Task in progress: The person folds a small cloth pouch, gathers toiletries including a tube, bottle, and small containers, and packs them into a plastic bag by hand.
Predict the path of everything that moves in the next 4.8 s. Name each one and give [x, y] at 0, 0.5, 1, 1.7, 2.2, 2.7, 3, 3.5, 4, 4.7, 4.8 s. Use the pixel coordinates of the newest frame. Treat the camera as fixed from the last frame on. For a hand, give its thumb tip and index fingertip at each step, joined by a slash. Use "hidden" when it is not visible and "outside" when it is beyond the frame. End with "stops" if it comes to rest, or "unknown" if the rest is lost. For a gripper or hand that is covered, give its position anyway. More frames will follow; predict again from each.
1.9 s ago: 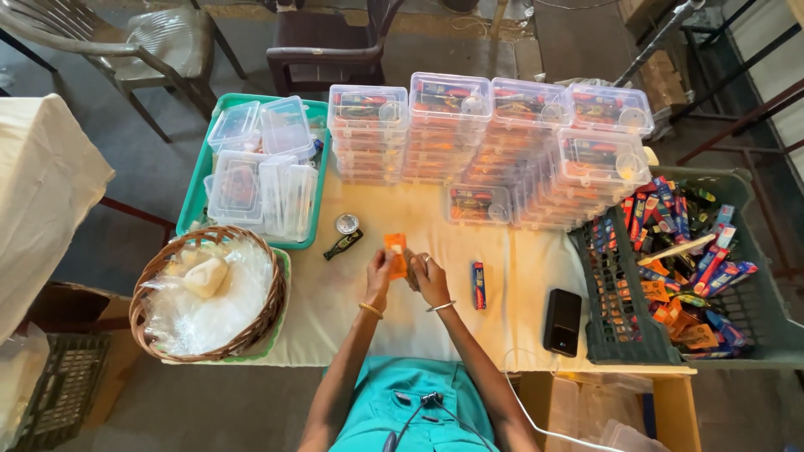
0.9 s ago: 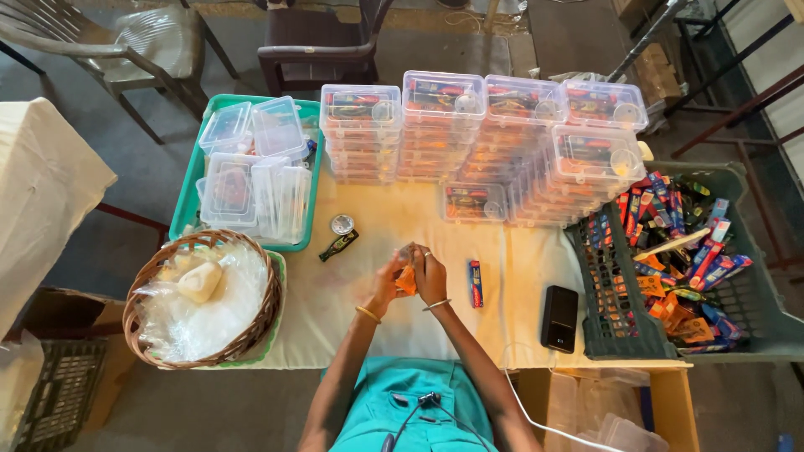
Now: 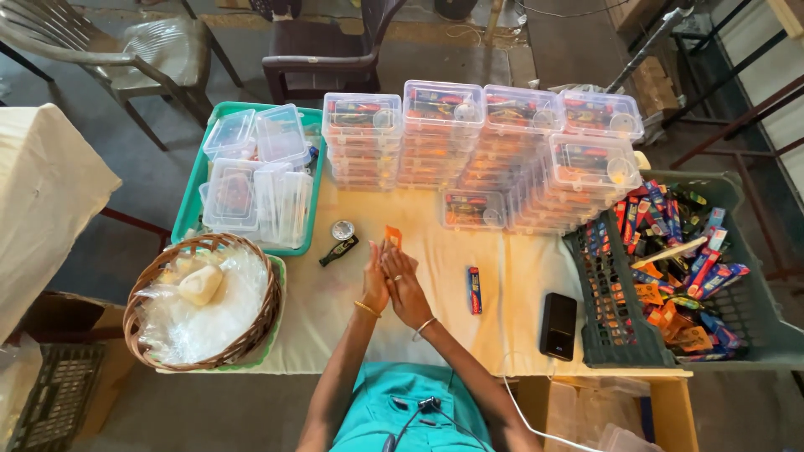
small orange packet: [393, 240] [403, 239] [403, 248] [404, 261] [401, 271] [398, 279] [396, 284] hidden hidden [353, 266] [356, 270]
small brown cloth: [391, 261] [394, 258] [397, 255] [422, 256] [406, 256] [390, 255] [396, 258] [391, 257] [394, 270] [488, 271] [480, 276]
left hand: [367, 243]/[395, 237] [366, 242]/[401, 237] [364, 244]/[402, 244] [404, 263]/[392, 251] [394, 249]/[411, 242] [389, 250]/[399, 248] [400, 256]/[402, 270] [395, 255]/[407, 248] [407, 261]/[404, 278] [357, 258]/[349, 248] [357, 258]/[351, 250]
right hand: [399, 266]/[396, 245] [391, 272]/[391, 246] [401, 260]/[397, 240] [416, 253]/[416, 247] [407, 255]/[407, 237] [389, 270]/[390, 248] [396, 259]/[397, 253] [387, 275]/[388, 258] [395, 270]/[405, 274] [490, 267]/[492, 270] [477, 276]/[488, 270]

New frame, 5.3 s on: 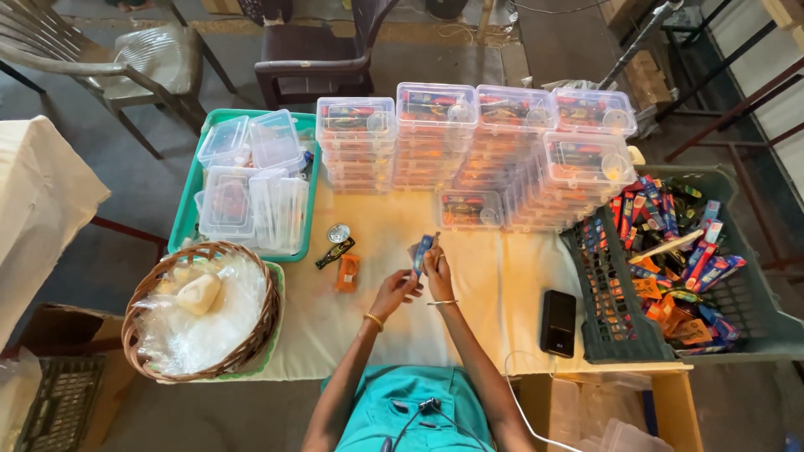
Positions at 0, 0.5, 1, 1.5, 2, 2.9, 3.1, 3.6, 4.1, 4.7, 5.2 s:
blue and red toothpaste pack: [421, 257] [407, 263] [384, 260] [382, 264] [412, 270] [387, 239] [407, 264] [413, 247] [419, 256] [410, 265] [402, 274]
small brown cloth: [423, 250] [414, 260] [398, 261] [397, 257] [433, 254] [402, 255] [412, 248] [398, 255] [404, 255] [407, 276] [408, 291]
left hand: [413, 275]/[415, 273] [405, 263]/[405, 273] [389, 253]/[386, 255] [373, 253]/[381, 258] [393, 256]/[402, 264] [391, 253]/[398, 248] [404, 262]/[412, 266] [389, 255]/[400, 262] [387, 258]/[400, 270] [380, 250]/[382, 243] [399, 257]/[397, 246]
right hand: [428, 253]/[427, 255] [415, 259]/[414, 257] [395, 261]/[398, 267] [395, 267]/[404, 253] [442, 250]/[439, 264] [411, 260]/[417, 241] [413, 258]/[417, 232] [391, 272]/[386, 250] [390, 278]/[387, 261] [395, 269]/[392, 262] [408, 258]/[398, 272]

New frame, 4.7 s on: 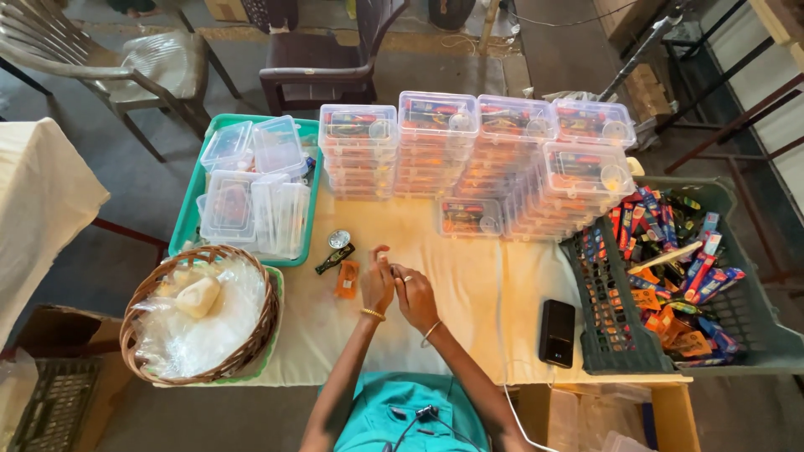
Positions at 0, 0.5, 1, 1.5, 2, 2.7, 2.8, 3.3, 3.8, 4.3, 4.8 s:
blue and red toothpaste pack: [415, 271] [408, 279] [408, 266] [400, 270] [406, 282] [413, 266] [410, 262] [425, 253] [412, 285] [410, 284] [434, 263]
small brown cloth: [411, 282] [411, 297] [456, 260] [415, 272] [422, 303] [432, 282] [429, 279] [422, 277] [414, 275] [424, 266] [425, 262]
left hand: [385, 255]/[386, 248] [404, 263]/[402, 252] [401, 266]/[396, 256] [404, 269]/[405, 263] [395, 267]/[395, 257] [403, 265]/[398, 250] [405, 266]/[396, 245] [395, 268]/[404, 277] [410, 277]/[406, 289] [404, 273]/[412, 289] [417, 287]/[421, 260]
right hand: [400, 274]/[396, 267] [412, 264]/[402, 278] [457, 256]/[461, 249] [416, 267]/[416, 268] [419, 268]/[403, 292] [442, 256]/[431, 263] [437, 257]/[430, 262] [403, 278]/[402, 257] [422, 266]/[419, 276] [419, 261]/[418, 256] [439, 258]/[419, 255]

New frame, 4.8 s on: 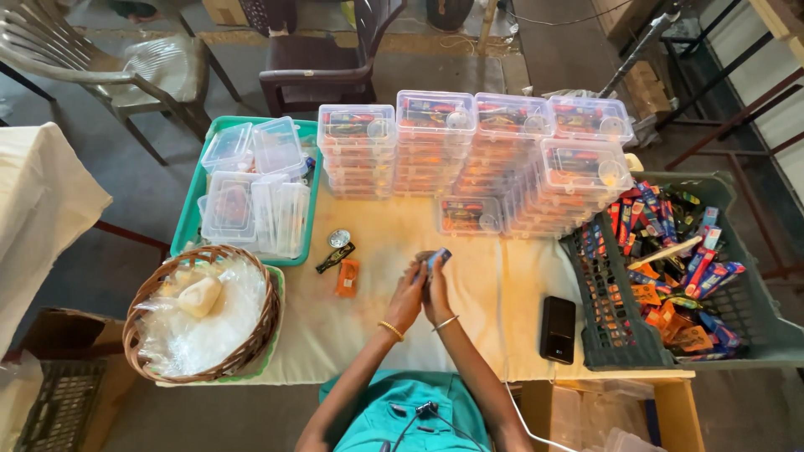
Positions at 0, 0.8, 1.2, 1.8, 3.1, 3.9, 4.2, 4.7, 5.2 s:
blue and red toothpaste pack: [435, 262] [428, 291] [427, 290] [377, 265] [366, 269] stops
small brown cloth: [425, 261] [458, 262] [453, 265] [508, 279] [480, 272] stops
clear plastic bag: hidden hidden hidden hidden hidden [251, 281] [327, 229] [404, 234] [402, 248]
left hand: [418, 287]/[422, 259] [415, 288]/[416, 285] [418, 287]/[419, 282] [374, 276]/[375, 277] [206, 285]/[181, 270] [228, 307]/[206, 288] [247, 289]/[219, 270] [392, 248]/[374, 229] [377, 237]/[374, 233]
right hand: [439, 258]/[419, 255] [454, 254]/[446, 260] [445, 257]/[440, 266] [492, 263]/[504, 271] [234, 298]/[224, 296] [270, 279]/[269, 273] [346, 242]/[348, 235] [437, 246]/[442, 242] [431, 253]/[436, 250]

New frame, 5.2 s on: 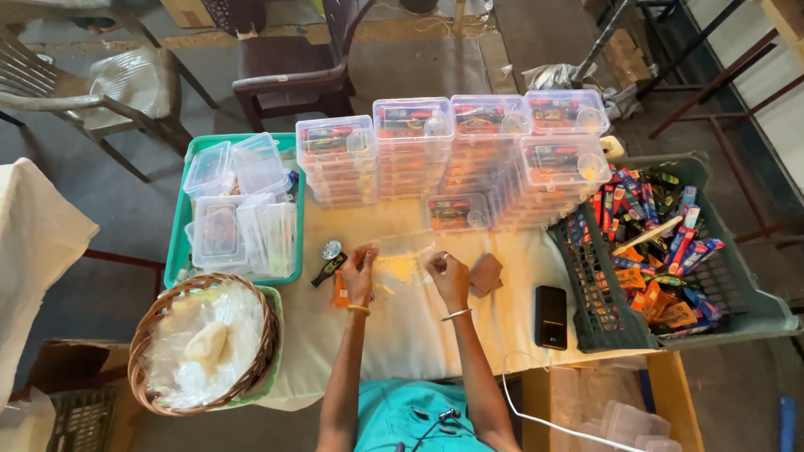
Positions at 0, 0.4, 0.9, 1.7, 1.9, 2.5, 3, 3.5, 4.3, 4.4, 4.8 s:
small orange packet: [340, 290] [340, 290] [340, 290] [346, 282] [356, 291] [386, 305] [383, 307] stops
blue and red toothpaste pack: [365, 282] [365, 282] [365, 282] [365, 282] [387, 271] [400, 278] [412, 284] [412, 283] [384, 266] [384, 270] [378, 277]
black bottle-shaped sachet: [329, 269] [329, 269] [329, 269] [340, 255] [374, 258] [378, 268] [383, 283] stops
small round silver container: [332, 250] [332, 250] [332, 250] [334, 242] [372, 246] [399, 255] [392, 258] stops
clear plastic bag: [400, 260] [394, 256] [376, 260] [430, 269] [444, 270] [391, 267] [343, 275] [334, 276] stops
left hand: [373, 251]/[370, 246] [357, 252]/[363, 249] [353, 251]/[358, 253] [352, 260]/[339, 241] [386, 262]/[373, 245] [368, 257]/[398, 250] [332, 275]/[357, 255] [320, 275]/[334, 260] [311, 276]/[328, 259] stops
right hand: [430, 262]/[435, 258] [425, 258]/[416, 254] [394, 274]/[380, 261] [401, 263]/[402, 238] [411, 263]/[414, 237] [386, 277]/[383, 254] [357, 299]/[345, 285] [404, 292]/[420, 273] [409, 272]/[404, 263] [407, 272]/[404, 265] [400, 276]/[397, 273]

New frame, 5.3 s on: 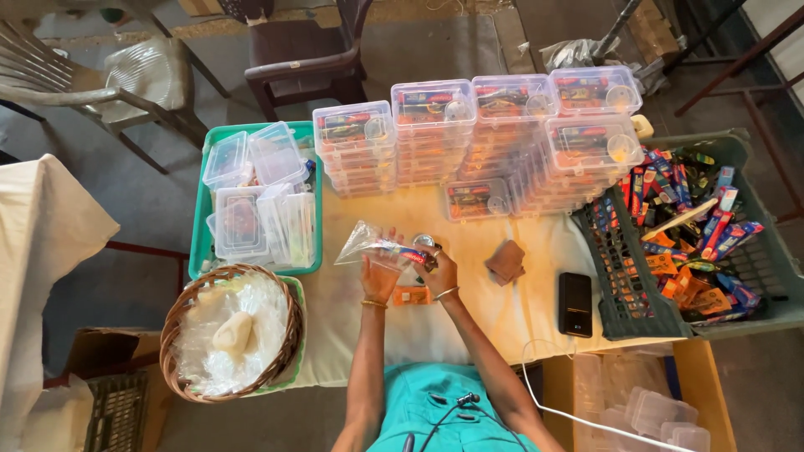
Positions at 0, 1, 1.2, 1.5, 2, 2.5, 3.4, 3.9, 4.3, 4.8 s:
blue and red toothpaste pack: [406, 252] [412, 252] [413, 251] [413, 252] [408, 251] [372, 232] [391, 239] [394, 241] [400, 245] [404, 246]
black bottle-shaped sachet: hidden hidden hidden hidden hidden [432, 255] [447, 230] [431, 250] [429, 249] [416, 253]
clear plastic bag: [376, 247] [404, 265] [408, 267] [409, 268] [406, 267] [385, 249] [397, 254] [401, 257] [404, 260] [408, 261]
left hand: [360, 255]/[381, 228] [374, 242]/[375, 238] [386, 247]/[385, 244] [390, 251]/[390, 247] [390, 251]/[391, 251] [357, 244]/[364, 243] [373, 245]/[380, 244] [375, 243]/[383, 244] [382, 245]/[388, 248] [387, 248]/[393, 249]
right hand: [413, 264]/[420, 243] [428, 260]/[433, 244] [428, 259]/[435, 242] [426, 262]/[438, 238] [426, 259]/[430, 243] [426, 271]/[428, 265] [462, 238]/[472, 237] [451, 240]/[456, 238] [451, 238]/[456, 239] [442, 244]/[448, 243]

